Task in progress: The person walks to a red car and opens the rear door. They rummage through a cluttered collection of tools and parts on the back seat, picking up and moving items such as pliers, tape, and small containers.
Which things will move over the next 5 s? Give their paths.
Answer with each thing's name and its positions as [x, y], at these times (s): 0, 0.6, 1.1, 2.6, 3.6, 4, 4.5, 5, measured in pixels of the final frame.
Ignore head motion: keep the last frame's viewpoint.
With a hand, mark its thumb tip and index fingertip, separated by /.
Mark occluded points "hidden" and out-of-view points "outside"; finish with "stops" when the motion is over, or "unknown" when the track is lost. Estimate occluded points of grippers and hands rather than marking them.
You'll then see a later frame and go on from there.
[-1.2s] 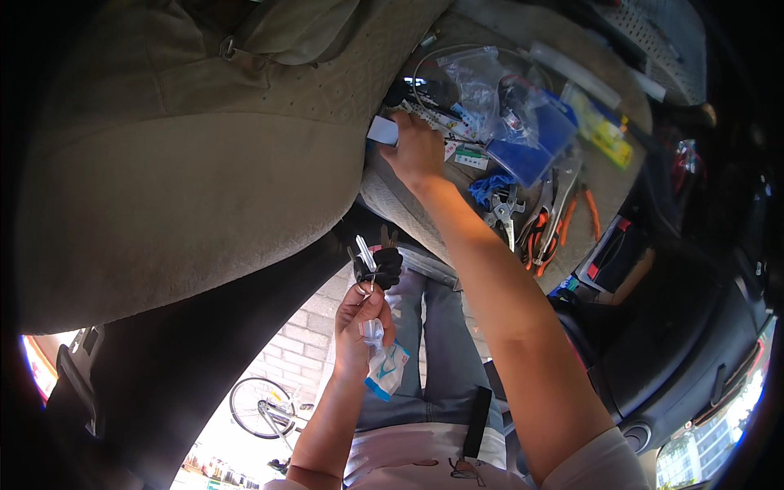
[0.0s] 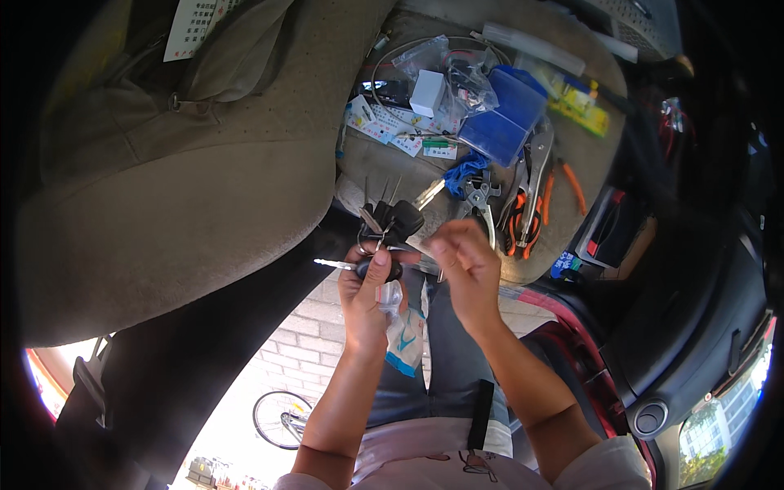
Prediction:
bunch of keys: [392, 228] [372, 254] [358, 258] [391, 229] [376, 236] stops
white and blue plastic packet: [403, 338] [392, 346] [377, 348] [413, 317] [393, 318] [393, 316] [393, 327] [393, 327]
small gray container: [381, 43] [381, 43] [388, 42] [364, 100] stops
white card with yellow mark: [366, 116] [360, 119] [410, 134] stops
left hand: [378, 252]/[383, 250] [369, 277]/[373, 277] [352, 281]/[357, 281] [382, 254]/[387, 257] [364, 261]/[371, 260] [363, 261]/[370, 258] [365, 268]/[371, 264] [366, 266]/[370, 264]
right hand: [428, 241]/[430, 231] [371, 130]/[369, 104] [387, 54]/[397, 17] [380, 47]/[371, 30] [377, 69]/[370, 58] [383, 68]/[369, 52] [379, 67]/[365, 48] [390, 72]/[390, 70]

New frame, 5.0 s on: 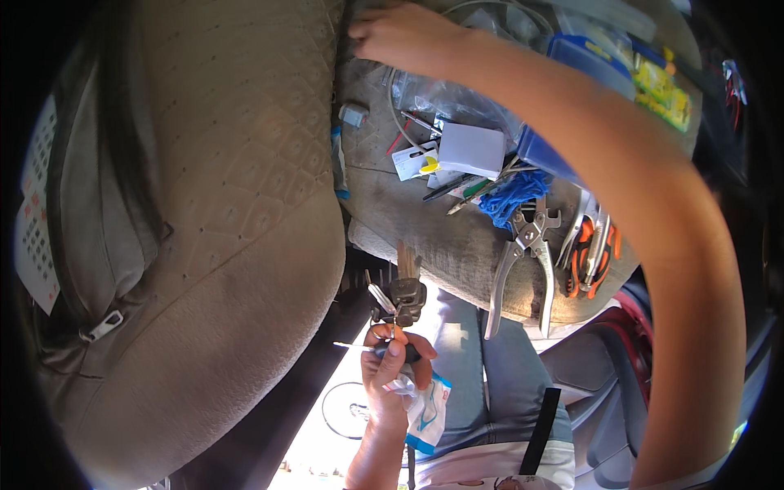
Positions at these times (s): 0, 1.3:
bunch of keys: [398, 305] [393, 338]
clear plastic bag: [453, 93] [444, 69]
left hand: [393, 344]/[398, 336] [385, 369]/[391, 359]
right hand: [382, 61]/[383, 57] [443, 25]/[429, 13]

